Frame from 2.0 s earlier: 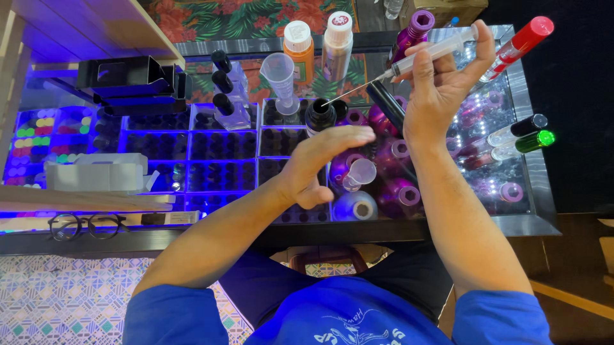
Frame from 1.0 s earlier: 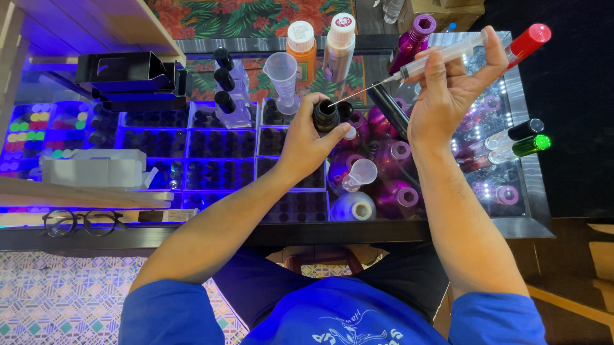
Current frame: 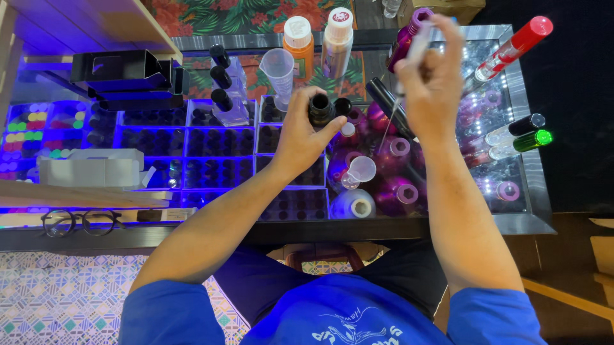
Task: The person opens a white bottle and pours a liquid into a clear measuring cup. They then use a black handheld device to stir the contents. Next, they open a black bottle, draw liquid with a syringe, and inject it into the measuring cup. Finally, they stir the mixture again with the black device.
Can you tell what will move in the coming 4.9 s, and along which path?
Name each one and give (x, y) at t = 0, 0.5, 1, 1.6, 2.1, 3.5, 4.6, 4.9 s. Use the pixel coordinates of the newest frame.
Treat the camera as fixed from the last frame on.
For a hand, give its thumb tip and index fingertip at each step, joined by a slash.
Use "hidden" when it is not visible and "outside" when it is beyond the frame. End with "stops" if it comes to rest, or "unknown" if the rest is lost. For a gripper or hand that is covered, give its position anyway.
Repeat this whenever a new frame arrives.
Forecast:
clear syringe with long needle: (414, 56) (362, 108) (362, 110) (372, 131) stops
large clear measuring cylinder: (279, 77) (279, 77) (279, 77) (279, 77) (278, 75) (343, 132) stops
small clear measuring cylinder: (360, 172) (360, 172) (360, 172) (360, 172) (352, 160) (365, 97) (371, 94) (371, 95)
left hand: (342, 119)/(326, 99) (334, 124)/(321, 82) (334, 126)/(320, 81) (298, 91)/(257, 54) (294, 83)/(279, 69) (356, 151)/(351, 114) stops
right hand: (401, 62)/(429, 20) (366, 123)/(363, 92) (364, 127)/(362, 93) (386, 188)/(343, 132) (352, 186)/(338, 169) (357, 95)/(366, 78) (368, 85)/(364, 88) (367, 84)/(364, 87)

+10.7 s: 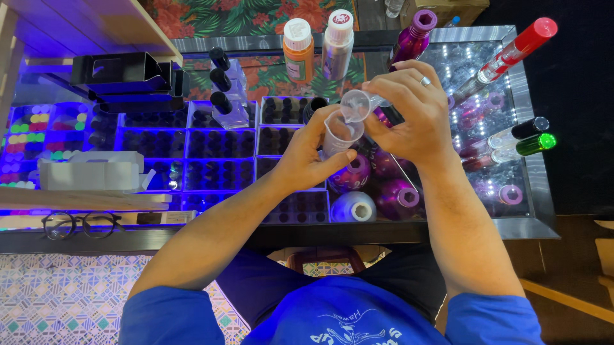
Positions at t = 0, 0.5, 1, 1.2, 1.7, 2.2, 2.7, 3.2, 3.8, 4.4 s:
large clear measuring cylinder: (341, 133) (332, 135) (270, 102) (270, 89) (270, 80) (267, 80) (274, 83) (281, 93) (290, 131) (303, 139)
small clear measuring cylinder: (364, 103) (367, 97) (358, 117) (356, 132) (342, 154) stops
black handheld electric mixer: (392, 113) (392, 113) (392, 113) (392, 113) (392, 113) (392, 113) (386, 100) (407, 72) (416, 79) (458, 54)
left hand: (353, 154)/(347, 110) (347, 151)/(343, 111) (283, 109)/(265, 79) (285, 98)/(263, 70) (285, 88)/(261, 60) (286, 89)/(249, 55) (290, 93)/(275, 70) (297, 102)/(285, 70) (304, 137)/(310, 99) (320, 154)/(327, 123)
right hand: (361, 102)/(368, 89) (365, 102)/(372, 80) (355, 132)/(353, 113) (357, 147)/(349, 128) (345, 169)/(334, 150) (372, 150)/(343, 132) (383, 112)/(383, 77) (403, 83)/(405, 41) (429, 55)/(427, 35) (490, 46)/(502, 23)

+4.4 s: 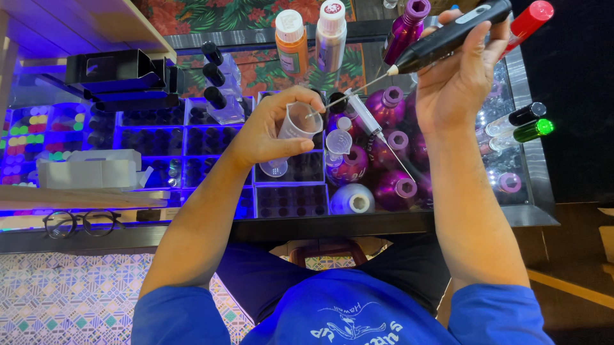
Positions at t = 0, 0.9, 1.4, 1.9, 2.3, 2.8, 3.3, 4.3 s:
black handheld electric mixer: (449, 38) (392, 60) (380, 71) (373, 75) (368, 73) stops
left hand: (313, 144)/(320, 113) (324, 142)/(325, 115) (324, 137)/(325, 116) (317, 138)/(324, 116) stops
right hand: (483, 29)/(495, 6) (420, 46)/(435, 12) (409, 54)/(422, 16) (400, 60)/(410, 23) stops

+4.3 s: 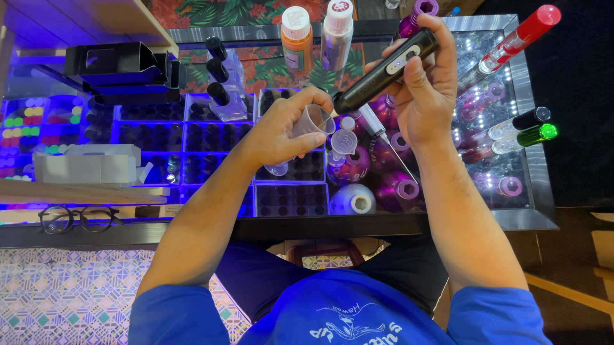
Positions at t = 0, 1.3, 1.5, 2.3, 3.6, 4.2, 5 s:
black handheld electric mixer: (386, 72) (386, 71) (386, 71) (388, 71) (412, 61) (432, 51) (448, 45)
left hand: (324, 138)/(329, 116) (324, 137)/(328, 116) (324, 137)/(329, 116) (325, 138)/(329, 117) (322, 137)/(327, 116) (322, 135)/(325, 110) (319, 128)/(319, 101)
right hand: (412, 59)/(424, 21) (414, 59)/(423, 22) (414, 59)/(423, 20) (412, 60)/(429, 19) (437, 51)/(471, 13) (460, 39)/(496, 7) (482, 36)/(508, 12)

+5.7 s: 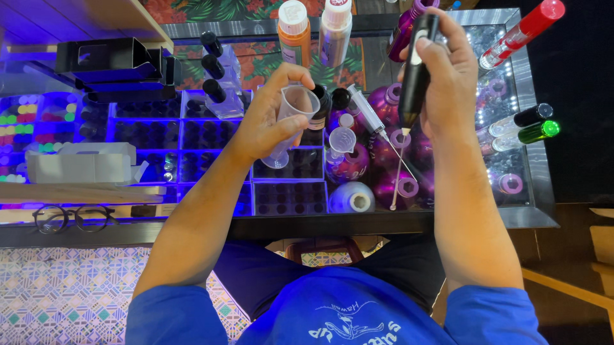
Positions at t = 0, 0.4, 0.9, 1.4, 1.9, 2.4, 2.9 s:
large clear measuring cylinder: (292, 115) (289, 114) (277, 96) (267, 72) stops
black handheld electric mixer: (416, 73) (391, 75) (381, 89) (375, 91) (372, 86) (368, 81) hidden
left hand: (307, 119)/(311, 92) (301, 117)/(305, 89) (290, 107)/(282, 67) (278, 81)/(269, 55) (298, 90)/(281, 48) (329, 114)/(341, 78) (338, 119)/(329, 77)
right hand: (415, 49)/(422, 16) (378, 89)/(391, 56) (375, 100)/(383, 69) (377, 106)/(382, 59) (351, 123)/(348, 112) (348, 128)/(344, 116) (355, 102)/(350, 90)

